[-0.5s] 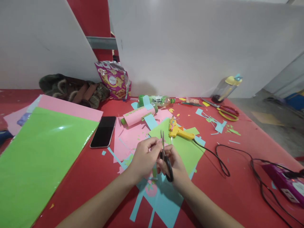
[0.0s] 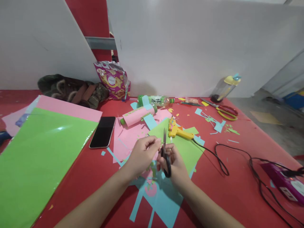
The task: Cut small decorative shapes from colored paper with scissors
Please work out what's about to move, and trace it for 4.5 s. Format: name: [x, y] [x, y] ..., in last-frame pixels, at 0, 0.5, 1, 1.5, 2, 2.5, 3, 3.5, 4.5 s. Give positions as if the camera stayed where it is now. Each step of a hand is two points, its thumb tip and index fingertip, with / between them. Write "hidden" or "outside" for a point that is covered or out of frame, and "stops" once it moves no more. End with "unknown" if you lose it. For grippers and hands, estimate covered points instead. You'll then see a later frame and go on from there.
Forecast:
black-handled scissors: [165, 152] [172, 153] [168, 157] [176, 148] [177, 148] [166, 151] [159, 160] stops
small green paper piece: [160, 146] [159, 155] [156, 162] [162, 153] [165, 150] [156, 139] [154, 144] [154, 146] [152, 146]
left hand: [161, 140]/[156, 152] [157, 158]/[148, 160] [151, 165]/[147, 170] [159, 155]/[155, 160] [165, 148]/[157, 159] [155, 139]/[151, 148] [153, 143]/[147, 152] [153, 144]/[147, 155] [152, 146]/[143, 156]
right hand: [160, 157]/[163, 152] [160, 157]/[168, 147] [154, 166]/[162, 151] [163, 150]/[173, 143] [164, 150]/[174, 143] [155, 158]/[163, 148] [154, 171]/[157, 158] [153, 172]/[156, 159] [152, 172]/[156, 161]

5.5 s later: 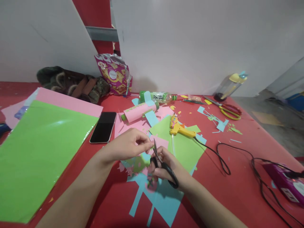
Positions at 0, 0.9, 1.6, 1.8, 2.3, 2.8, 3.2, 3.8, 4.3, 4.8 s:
black-handled scissors: [159, 160] [158, 160] [158, 159] [158, 158] [160, 159] [160, 157] [160, 157] [162, 154] [164, 153] [165, 154]
small green paper piece: [153, 144] [151, 144] [152, 144] [152, 144] [155, 145] [158, 146] [158, 146] [161, 142] stops
left hand: [154, 144]/[144, 154] [152, 145]/[142, 155] [154, 144]/[142, 153] [154, 143]/[144, 154] [156, 143]/[145, 154] [158, 142]/[150, 153] [157, 142]/[153, 154] [161, 139]/[158, 151] [163, 138]/[157, 151] [164, 138]/[158, 152]
right hand: [154, 171]/[157, 159] [152, 170]/[156, 159] [154, 169]/[157, 159] [154, 169]/[158, 159] [157, 169]/[159, 159] [159, 165]/[158, 157] [159, 165]/[159, 156] [161, 160]/[160, 153] [161, 158]/[162, 153] [160, 160]/[163, 154]

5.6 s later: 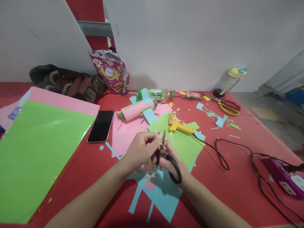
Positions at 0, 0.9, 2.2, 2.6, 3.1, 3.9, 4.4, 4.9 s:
black-handled scissors: [164, 153] [164, 153] [164, 152] [164, 151] [175, 145] [173, 149] [179, 144] [180, 143]
small green paper piece: [161, 142] [162, 142] [161, 141] [161, 140] [162, 150] [157, 153] [161, 148] [164, 145]
left hand: [161, 137]/[157, 151] [161, 137]/[158, 151] [161, 135]/[158, 149] [161, 135]/[157, 148] [161, 146]/[152, 154] [157, 151]/[147, 157] [155, 148]/[156, 153] [163, 143]/[157, 153]
right hand: [160, 159]/[159, 152] [159, 156]/[161, 152] [154, 155]/[161, 151] [154, 155]/[161, 151] [164, 147]/[170, 141] [158, 153]/[167, 142] [164, 146]/[175, 139] [165, 145]/[177, 139]

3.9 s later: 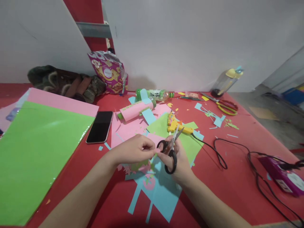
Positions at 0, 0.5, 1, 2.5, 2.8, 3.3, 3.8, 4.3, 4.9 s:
black-handled scissors: [171, 148] [177, 143] [178, 143] [177, 143] [176, 143] [159, 152] [158, 154] stops
small green paper piece: [156, 153] [159, 148] [163, 145] [163, 145] [161, 145] [150, 131] [153, 139] stops
left hand: [156, 150]/[146, 157] [153, 148]/[155, 153] [162, 143]/[156, 152] [160, 146]/[154, 155] [158, 146]/[151, 152] [149, 134]/[146, 142] [151, 139]/[147, 147] stops
right hand: [156, 153]/[166, 142] [162, 145]/[173, 138] [164, 145]/[175, 138] [162, 146]/[173, 139] [162, 146]/[172, 139] [151, 158]/[156, 148] [151, 162]/[155, 152] stops

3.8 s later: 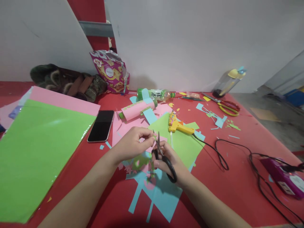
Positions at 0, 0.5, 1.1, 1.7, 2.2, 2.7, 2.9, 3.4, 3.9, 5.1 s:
left hand: [153, 138]/[148, 147] [153, 138]/[149, 148] [152, 139]/[147, 148] [150, 140]/[143, 149] [149, 142]/[141, 150] [149, 145]/[147, 154] [149, 145]/[147, 154] [148, 144]/[141, 150] [150, 144]/[143, 151] [155, 143]/[152, 152]
right hand: [153, 162]/[157, 151] [152, 162]/[157, 152] [152, 162]/[156, 152] [151, 164]/[156, 153] [151, 167]/[156, 154] [153, 170]/[156, 154] [152, 169]/[156, 154] [151, 167]/[157, 155] [151, 165]/[157, 155] [155, 162]/[158, 152]

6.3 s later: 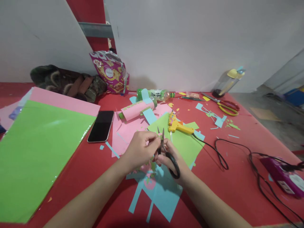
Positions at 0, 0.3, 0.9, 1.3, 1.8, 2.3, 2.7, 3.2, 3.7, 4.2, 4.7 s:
black-handled scissors: [162, 150] [162, 150] [162, 150] [164, 150] [165, 151] [165, 152] [164, 151] [164, 151] [164, 149] [173, 146] [170, 149]
small green paper piece: [161, 139] [160, 138] [160, 139] [161, 139] [163, 140] [163, 140] [162, 140] [162, 141] [161, 141] [159, 149] [157, 156]
left hand: [158, 139]/[156, 152] [158, 139]/[155, 151] [158, 139]/[153, 150] [159, 139]/[155, 151] [160, 141]/[155, 152] [160, 140]/[155, 152] [160, 140]/[156, 152] [160, 139]/[155, 151] [160, 139]/[156, 151] [155, 149]/[147, 155] [151, 158]/[147, 165]
right hand: [158, 156]/[160, 147] [160, 157]/[160, 149] [154, 158]/[160, 149] [155, 156]/[161, 149] [157, 155]/[162, 150] [156, 154]/[162, 150] [154, 155]/[162, 150] [153, 154]/[160, 149] [153, 152]/[161, 147] [161, 150]/[168, 140] [154, 158]/[164, 143]

